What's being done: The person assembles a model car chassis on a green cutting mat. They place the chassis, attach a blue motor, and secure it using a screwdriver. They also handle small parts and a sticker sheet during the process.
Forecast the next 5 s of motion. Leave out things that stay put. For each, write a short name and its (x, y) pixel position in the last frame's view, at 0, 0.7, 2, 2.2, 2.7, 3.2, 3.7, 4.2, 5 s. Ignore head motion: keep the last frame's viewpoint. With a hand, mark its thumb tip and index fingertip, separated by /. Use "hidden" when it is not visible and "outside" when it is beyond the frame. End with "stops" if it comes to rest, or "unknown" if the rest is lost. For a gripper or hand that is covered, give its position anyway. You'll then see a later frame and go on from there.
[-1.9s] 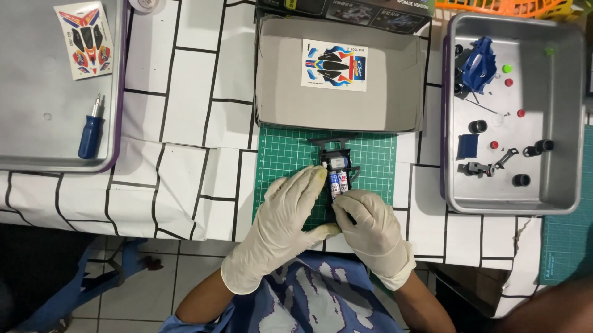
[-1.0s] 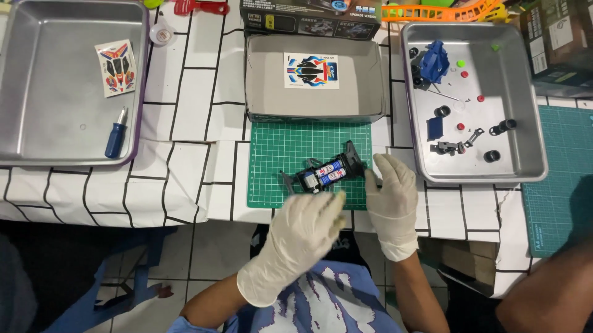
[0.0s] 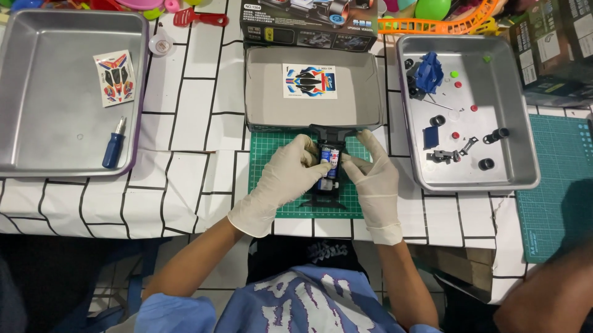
blue-handled screwdriver: (114, 146) (114, 146) (119, 143) (98, 124) (365, 190) (354, 162) (365, 169) stops
left hand: (331, 169)/(317, 156) (318, 154)/(324, 160) (123, 143)/(118, 135) (106, 125)/(101, 120) (365, 175)/(359, 167) (327, 172)/(316, 159) (326, 149)/(330, 156) (332, 155)/(329, 160) (327, 147)/(331, 161)
right hand: (345, 162)/(367, 130) (331, 169)/(338, 155) (345, 171)/(342, 163) (351, 170)/(344, 162) (352, 183)/(359, 169) (346, 161)/(356, 138) (362, 168)/(367, 144) (363, 165)/(357, 150) (359, 164)/(353, 153)

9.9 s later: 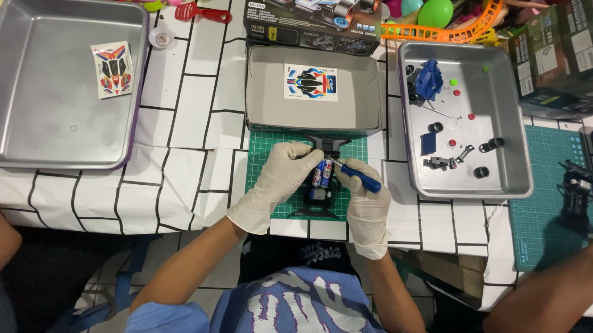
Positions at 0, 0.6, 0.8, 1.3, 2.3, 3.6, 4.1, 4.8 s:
black model car chassis: (322, 177) (321, 177) (321, 177) (322, 176) (336, 182) (332, 181) (328, 185) (330, 186)
blue-handled screwdriver: (357, 176) (357, 176) (357, 176) (357, 176) (327, 181) (90, 127) stops
blue and white battery: (318, 174) (318, 174) (318, 174) (318, 174) hidden (329, 177) (327, 187) (312, 195)
blue and white battery: (326, 173) (326, 173) (326, 173) (326, 173) hidden (338, 173) (334, 188) (321, 189)
left hand: (323, 152)/(325, 164) (322, 152)/(326, 163) (320, 153)/(325, 162) (323, 152)/(326, 161) (343, 180)/(336, 176) (331, 220)/(317, 173) (334, 220)/(316, 175) (321, 196)/(324, 186)
right hand: (353, 171)/(350, 160) (355, 172)/(351, 159) (355, 171)/(350, 160) (354, 170)/(349, 159) (299, 218)/(328, 160) (330, 173)/(332, 160) (333, 174)/(337, 171) (317, 185)/(322, 178)

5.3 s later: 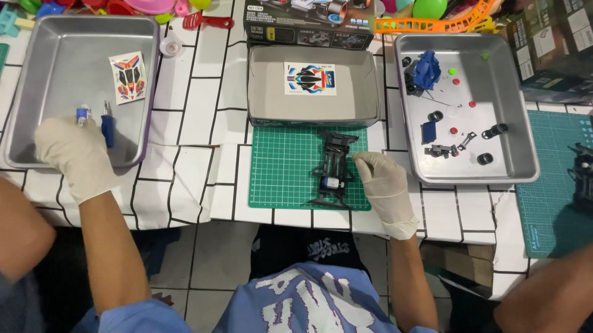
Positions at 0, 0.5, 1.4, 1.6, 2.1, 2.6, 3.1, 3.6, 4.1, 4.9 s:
blue and white battery: (82, 116) (87, 122) (61, 129) (61, 129) (61, 129) (61, 129) (61, 129) hidden hidden hidden
blue and white battery: (87, 113) (101, 125) stops
blue car body shell: (425, 71) (425, 71) (425, 71) (425, 71) (425, 71) (425, 71) (453, 75) (450, 80) stops
left hand: (85, 120)/(81, 133) (101, 131)/(40, 122) (321, 148)/(316, 139) (321, 146)/(329, 144) (315, 147)/(324, 145) stops
right hand: (359, 160)/(354, 161) (338, 175)/(346, 155) (340, 161)/(346, 146) (342, 160)/(335, 141) (457, 138)/(454, 133) (467, 109)/(463, 110) (456, 96)/(459, 94) (477, 124)/(480, 113) (474, 137)/(485, 126) (490, 133)/(489, 125)

